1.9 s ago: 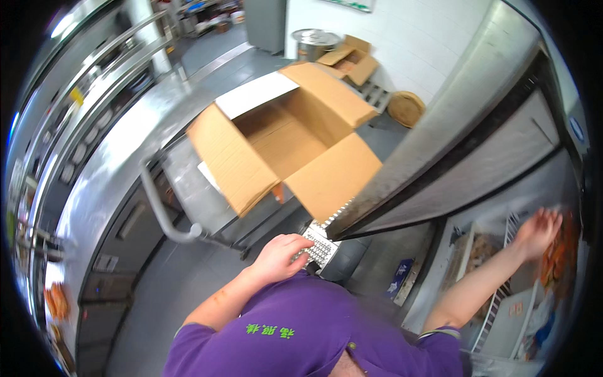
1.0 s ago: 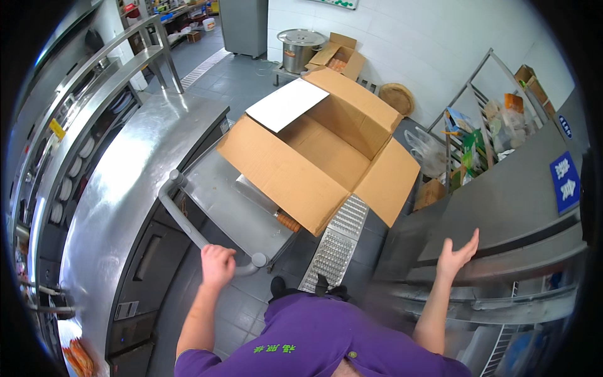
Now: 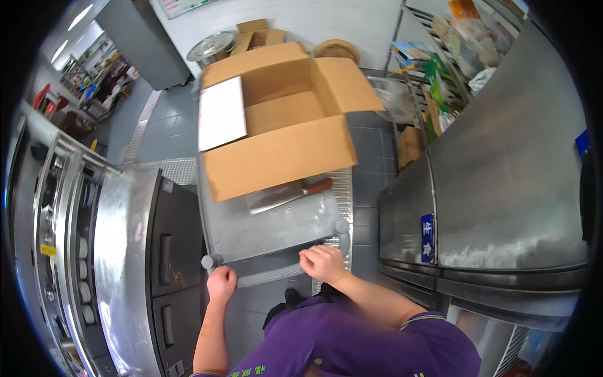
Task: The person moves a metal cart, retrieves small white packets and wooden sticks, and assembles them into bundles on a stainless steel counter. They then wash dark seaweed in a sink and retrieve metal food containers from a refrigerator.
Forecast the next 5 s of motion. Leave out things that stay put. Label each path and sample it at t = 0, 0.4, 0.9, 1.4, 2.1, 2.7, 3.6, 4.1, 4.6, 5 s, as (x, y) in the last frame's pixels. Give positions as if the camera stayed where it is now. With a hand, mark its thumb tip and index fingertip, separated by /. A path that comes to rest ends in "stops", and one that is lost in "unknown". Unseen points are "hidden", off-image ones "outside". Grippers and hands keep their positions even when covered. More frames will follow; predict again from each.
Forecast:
grey utility cart: (269, 179) (237, 138) (194, 107) (165, 85) (131, 90) (118, 87) (108, 84) (107, 82) (107, 78) (110, 70)
open cardboard box with white label: (278, 115) (278, 115) (278, 115) (278, 115) (278, 115) (278, 115) (278, 115) (278, 115) (278, 115) (114, 58)
left hand: (232, 271)/(230, 275) (233, 229)/(233, 232) (209, 150)/(209, 151) (170, 118)/(171, 121) (135, 110)/(136, 111) (120, 102)/(121, 103) (101, 103)/(102, 103) (98, 100)/(99, 100) (96, 95)/(97, 94) (101, 85)/(102, 85)
right hand: (305, 255)/(307, 256) (295, 166)/(296, 169) (250, 91)/(255, 94) (201, 70)/(203, 72) (162, 74)/(163, 75) (139, 71)/(138, 72) (117, 80)/(117, 80) (113, 82)/(113, 82) (109, 81)/(110, 82) (113, 64)/(113, 61)

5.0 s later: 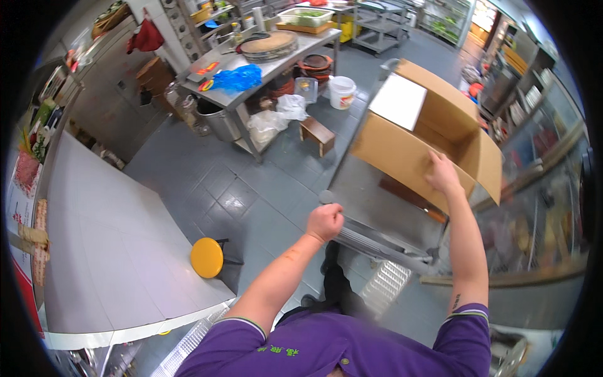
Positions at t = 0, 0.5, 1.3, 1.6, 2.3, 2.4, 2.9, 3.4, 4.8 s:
grey utility cart: (400, 179) (380, 136) (352, 76) (343, 71) (357, 65) (364, 61) (393, 55) (395, 35) (378, 13)
open cardboard box with white label: (432, 134) (423, 109) (228, 50) (221, 67) stops
cleaver with wooden handle: (411, 197) (411, 197) (411, 197) (411, 197) (411, 197) (411, 197) (411, 197) (410, 82) (386, 18)
left hand: (337, 213)/(340, 211) (339, 165)/(341, 163) (340, 109)/(339, 110) (324, 95)/(326, 92) (300, 85)/(304, 86) (306, 83)/(309, 83) (350, 78)/(352, 78) (362, 61)/(364, 61) (354, 27)/(351, 27)
right hand: (431, 176)/(431, 153) (427, 126)/(426, 118) (234, 59)/(236, 55) (240, 71)/(239, 68) (349, 144)/(351, 143) (357, 142)/(358, 141) (416, 118)/(413, 119) (429, 91)/(432, 87) (393, 30)/(394, 28)

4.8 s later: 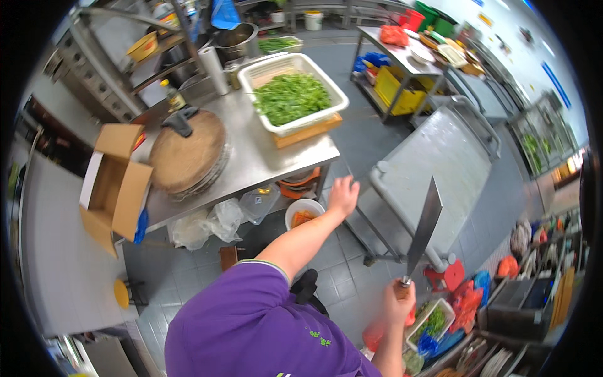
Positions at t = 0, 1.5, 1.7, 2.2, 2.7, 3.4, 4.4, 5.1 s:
left hand: (355, 184)/(350, 179) (289, 359)/(292, 356) (290, 373)/(292, 370) outside outside outside unknown
right hand: (388, 285)/(396, 282) (212, 286)/(212, 283) (199, 302)/(200, 299) (175, 311)/(177, 307) outside outside outside unknown

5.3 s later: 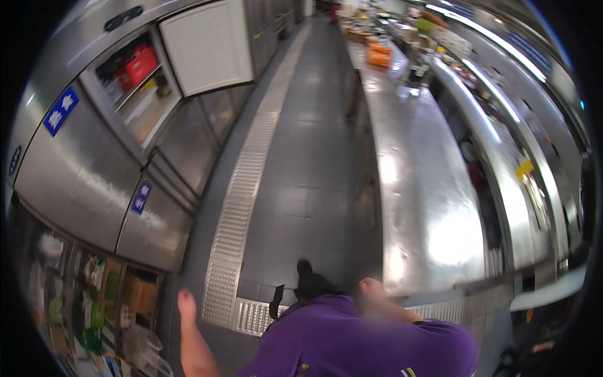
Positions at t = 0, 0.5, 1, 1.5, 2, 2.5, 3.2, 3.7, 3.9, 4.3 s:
steel refrigerator door with white lining: (207, 47) (207, 47) (206, 38) (210, 39) (145, 80) (148, 63) hidden hidden hidden hidden
bunch of white paper slips: hidden hidden hidden hidden hidden hidden hidden (403, 52) (403, 52) (416, 65)
left hand: (186, 297)/(186, 295) (209, 291)/(209, 293) (228, 266)/(230, 269) (202, 166)/(199, 167) (182, 126)/(166, 130) (150, 95)/(138, 92) (228, 110)/(226, 110) (263, 61)/(264, 62) (282, 53)/(283, 53) (283, 58)/(281, 60)
right hand: (358, 280)/(356, 281) (304, 155)/(304, 160) (256, 49)/(264, 43) (264, 62)/(266, 56) (285, 145)/(285, 148) (304, 148)/(306, 150) (306, 93)/(307, 97) (326, 68)/(326, 70) (359, 65)/(360, 67) (417, 75)/(424, 76)

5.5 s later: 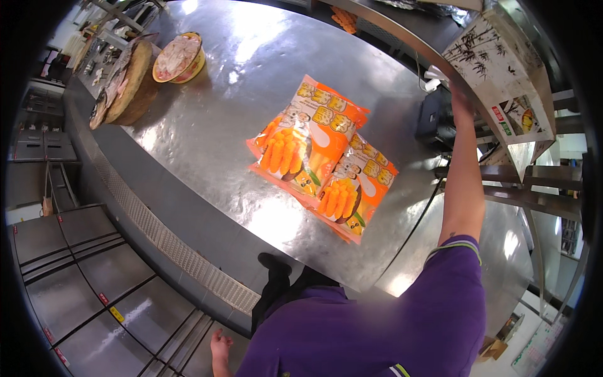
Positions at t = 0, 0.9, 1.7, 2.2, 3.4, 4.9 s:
bunch of white paper slips: (437, 77) (358, 131) (34, 189) (30, 171) (49, 70) (69, 50)
left hand: (224, 338)/(221, 330) (195, 301)/(193, 294) (92, 207)/(103, 198) (76, 175)/(81, 160) (68, 75)/(65, 69) (79, 59)/(81, 58)
right hand: (451, 80)/(463, 77) (387, 120)/(397, 100) (67, 174)/(65, 168) (60, 170)/(58, 170) (67, 69)/(70, 67) outside

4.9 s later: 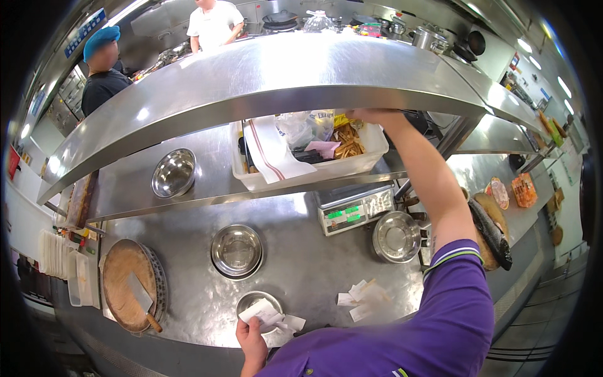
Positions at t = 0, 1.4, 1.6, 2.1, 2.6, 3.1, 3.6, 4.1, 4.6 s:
bunch of white paper slips: (268, 316) (263, 326) (262, 328) (272, 332) (309, 347) (293, 355) (276, 348) (278, 340) (272, 338)
handful of wooden clothespins: (349, 139) (346, 140) (343, 142) (364, 136) (321, 303) (311, 299) (312, 306) stops
single wooden clothespin: hidden hidden hidden hidden hidden hidden (325, 298) (315, 309) (307, 326)
left hand: (254, 318)/(254, 311) (255, 329)/(256, 320) (255, 330)/(255, 322) (263, 336)/(263, 327) (302, 352)/(303, 346) (283, 358)/(288, 351) (260, 347)/(267, 337) (264, 337)/(270, 327) (258, 335)/(266, 325)
right hand: (355, 114)/(360, 100) (357, 156)/(354, 137) (352, 154)/(351, 143) (371, 150)/(368, 137) (316, 304)/(316, 297) (316, 303)/(321, 287) (326, 306)/(327, 291) (319, 315)/(317, 303) (320, 323)/(312, 318)

